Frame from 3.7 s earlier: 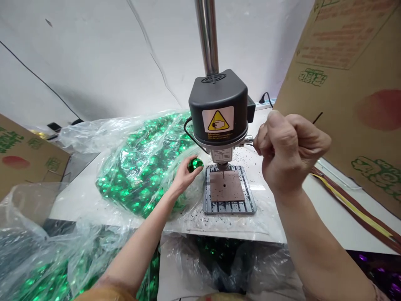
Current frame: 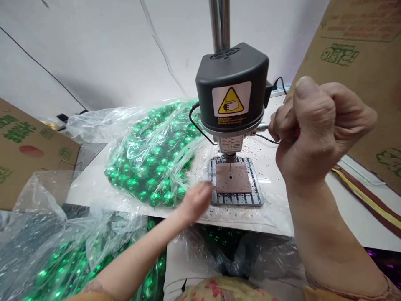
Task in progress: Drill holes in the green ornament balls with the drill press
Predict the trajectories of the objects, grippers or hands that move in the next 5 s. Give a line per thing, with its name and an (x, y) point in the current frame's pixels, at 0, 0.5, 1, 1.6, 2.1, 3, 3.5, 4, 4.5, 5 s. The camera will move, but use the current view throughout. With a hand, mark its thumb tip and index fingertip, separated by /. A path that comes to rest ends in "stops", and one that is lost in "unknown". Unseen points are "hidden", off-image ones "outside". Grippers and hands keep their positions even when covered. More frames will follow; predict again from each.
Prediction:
shiny green ornament ball: hidden (201, 161) (220, 174) (225, 173) (231, 173) (232, 173) (229, 174) (231, 235) hidden hidden
shiny green ornament ball: hidden hidden hidden hidden hidden hidden hidden hidden (189, 153) (217, 174)
drill press feed lever: (270, 128) (270, 127) (276, 127) (281, 124) (278, 125) (270, 135) (271, 127) (269, 127) (270, 127) (273, 127)
left hand: (206, 193)/(215, 192) (204, 166)/(206, 157) (224, 177)/(220, 166) (229, 179)/(228, 165) (237, 179)/(231, 164) (237, 179)/(229, 166) (235, 179)/(226, 166) (237, 265)/(245, 254) (187, 163)/(193, 157) (223, 175)/(218, 165)
right hand: (298, 86)/(295, 133) (295, 90)/(292, 136) (299, 94)/(287, 137) (296, 91)/(292, 140) (297, 74)/(296, 130) (281, 139)/(294, 170) (290, 87)/(295, 136) (295, 79)/(292, 125) (297, 82)/(297, 130) (299, 83)/(296, 131)

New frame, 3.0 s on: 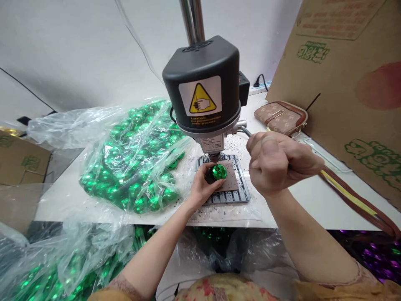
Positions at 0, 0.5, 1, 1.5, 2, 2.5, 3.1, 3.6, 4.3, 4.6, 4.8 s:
shiny green ornament ball: (219, 172) (216, 173) (221, 234) hidden hidden hidden hidden hidden hidden hidden hidden
shiny green ornament ball: hidden hidden hidden (175, 155) (204, 175) (208, 169) (217, 172) stops
drill press feed lever: (249, 135) (247, 127) (246, 127) (246, 127) (248, 128) (254, 126) (253, 126) (250, 131) (248, 135) (249, 137) (249, 139)
left hand: (225, 178)/(216, 165) (222, 178)/(213, 166) (228, 264)/(235, 253) (173, 165)/(179, 158) (209, 176)/(205, 166) (215, 176)/(209, 161) (224, 179)/(217, 164) stops
right hand: (258, 138)/(273, 169) (262, 84)/(270, 136) (267, 75)/(267, 124) (268, 78)/(272, 129) (269, 79)/(271, 131) (273, 73)/(270, 135) (262, 82)/(272, 135) (270, 108)/(271, 152) (258, 142)/(275, 170) (257, 147)/(279, 173) (253, 154)/(273, 177)

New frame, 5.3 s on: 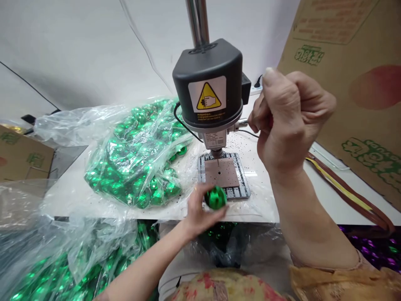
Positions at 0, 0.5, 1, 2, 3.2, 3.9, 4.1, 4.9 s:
shiny green ornament ball: (182, 150) (182, 150) (187, 148) (203, 168) (215, 166) (220, 168) stops
left hand: (226, 204)/(216, 186) (207, 196)/(215, 193) (189, 153)/(190, 143) (207, 169)/(205, 161) (215, 168)/(210, 160) (225, 175)/(217, 161) stops
right hand: (266, 71)/(270, 118) (268, 77)/(268, 124) (265, 76)/(266, 124) (273, 86)/(258, 130) (274, 75)/(265, 128) (263, 52)/(264, 109) (262, 66)/(265, 113) (261, 126)/(269, 159)

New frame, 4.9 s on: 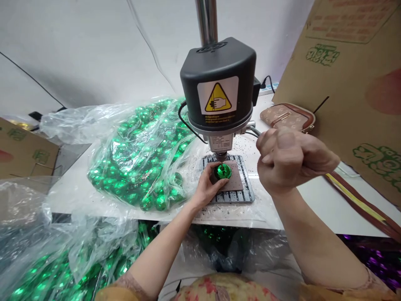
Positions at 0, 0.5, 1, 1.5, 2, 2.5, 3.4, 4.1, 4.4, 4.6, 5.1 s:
shiny green ornament ball: (223, 172) (224, 172) (220, 176) (228, 240) hidden hidden hidden hidden hidden hidden hidden
shiny green ornament ball: hidden hidden hidden hidden (184, 150) (195, 162) (218, 169) (223, 172) stops
drill press feed lever: (258, 134) (258, 136) (259, 127) (257, 126) (258, 125) (260, 126) (264, 126) (262, 124) (261, 130) (260, 132) (260, 135)
left hand: (229, 178)/(221, 164) (228, 178)/(221, 164) (226, 180)/(218, 169) (229, 255)/(233, 241) (179, 161)/(186, 156) (197, 169)/(201, 156) (223, 174)/(218, 162) (227, 178)/(222, 162) stops
right hand: (274, 130)/(280, 165) (270, 145)/(285, 171) (278, 84)/(280, 131) (282, 85)/(281, 134) (286, 87)/(279, 138) (285, 91)/(279, 137) (292, 96)/(273, 137) (280, 72)/(281, 125) (285, 112)/(281, 156) (278, 124)/(277, 161) (270, 142)/(282, 171)

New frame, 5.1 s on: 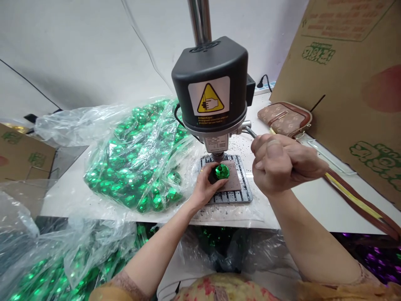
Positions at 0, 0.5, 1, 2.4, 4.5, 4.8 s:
shiny green ornament ball: (222, 172) (222, 173) (224, 201) hidden hidden hidden
drill press feed lever: (254, 136) (253, 139) (253, 127) (252, 126) (292, 121) (277, 124)
left hand: (227, 178)/(219, 164) (227, 179)/(219, 165) (231, 211)/(226, 194) (181, 172)/(190, 164) outside (163, 208)/(159, 200)
right hand: (264, 143)/(278, 172) (259, 154)/(273, 177) (271, 87)/(275, 133) (279, 93)/(270, 140) (269, 94)/(293, 135) (283, 93)/(278, 140)

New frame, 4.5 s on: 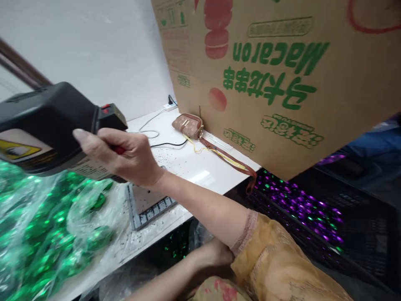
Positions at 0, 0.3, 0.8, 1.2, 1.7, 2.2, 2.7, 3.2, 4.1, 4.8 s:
shiny green ornament ball: hidden hidden hidden hidden hidden hidden (102, 210) (116, 213) (142, 193) (145, 194)
drill press feed lever: (116, 150) (95, 157) (85, 169) (91, 170) (92, 173) (91, 170) (89, 166) (89, 165) (86, 165) (87, 161)
clear plastic bag of green balls: (44, 222) (44, 222) (17, 235) (34, 215) stops
left hand: (255, 253)/(257, 241) (68, 278)/(66, 271) outside (31, 226)/(2, 225) (4, 244)/outside (104, 226)/(112, 211) (109, 214)/(105, 205) (106, 213)/(114, 200) (146, 198)/(138, 185) (150, 197)/(141, 187)
right hand: (81, 139)/(115, 160) (76, 141)/(111, 165) (79, 148)/(110, 170) (77, 153)/(113, 174) (67, 154)/(111, 173) (75, 154)/(114, 174) (89, 152)/(112, 173) (87, 149)/(114, 172) (80, 150)/(113, 172) (64, 125)/(103, 154)

